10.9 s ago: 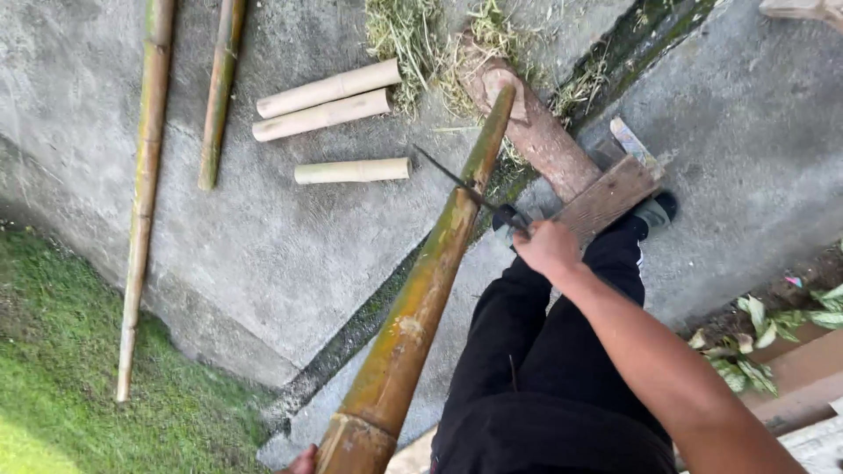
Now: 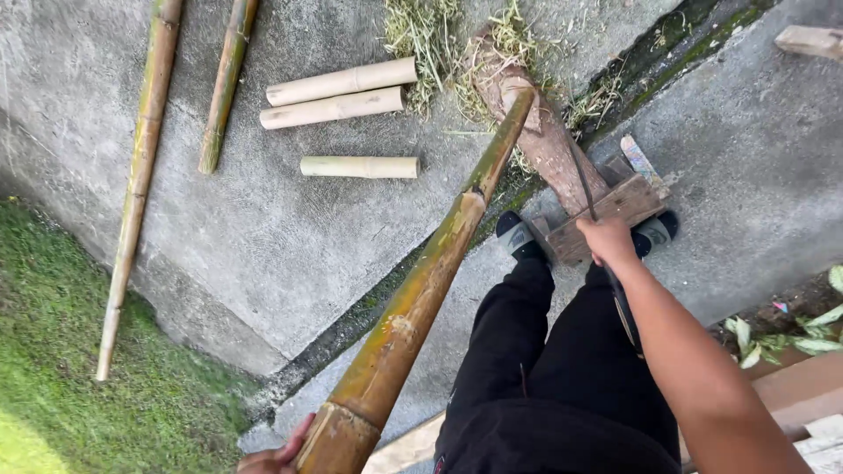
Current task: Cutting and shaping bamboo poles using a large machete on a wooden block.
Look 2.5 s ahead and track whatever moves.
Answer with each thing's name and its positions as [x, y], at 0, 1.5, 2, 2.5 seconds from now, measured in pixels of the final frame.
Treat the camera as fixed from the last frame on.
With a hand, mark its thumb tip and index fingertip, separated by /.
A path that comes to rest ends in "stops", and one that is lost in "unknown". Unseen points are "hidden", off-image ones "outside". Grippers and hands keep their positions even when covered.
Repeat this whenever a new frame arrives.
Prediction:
thick green-yellow bamboo pole: [424, 287] [435, 287] [314, 361] [335, 355]
black-handled machete: [591, 211] [545, 218] [745, 290] [811, 311]
left hand: [273, 426]/[272, 448] [298, 432]/[306, 433] [267, 405]/[203, 395] [311, 419]/[229, 386]
right hand: [579, 225]/[591, 246] [558, 246]/[575, 251] [744, 353]/[759, 363] [781, 358]/[794, 370]

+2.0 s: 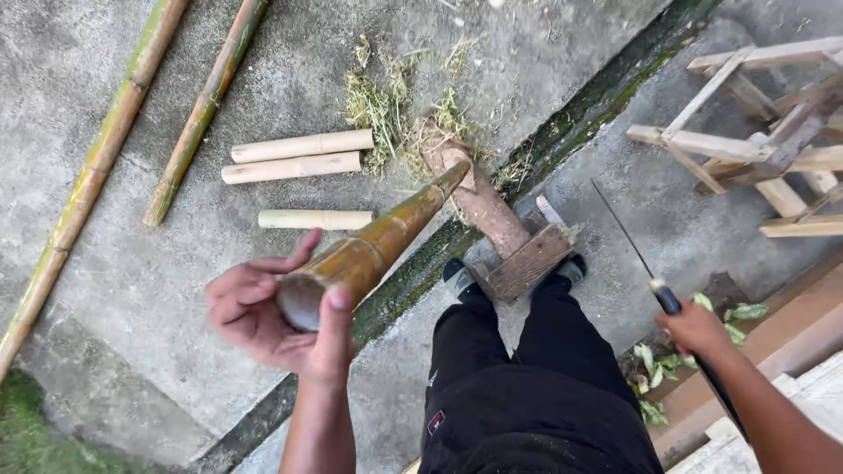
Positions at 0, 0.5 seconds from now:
black-handled machete: [649, 273] [694, 285]
left hand: [333, 285]/[272, 279] [369, 302]/[289, 279]
right hand: [656, 322]/[667, 330] [681, 324]/[691, 333]

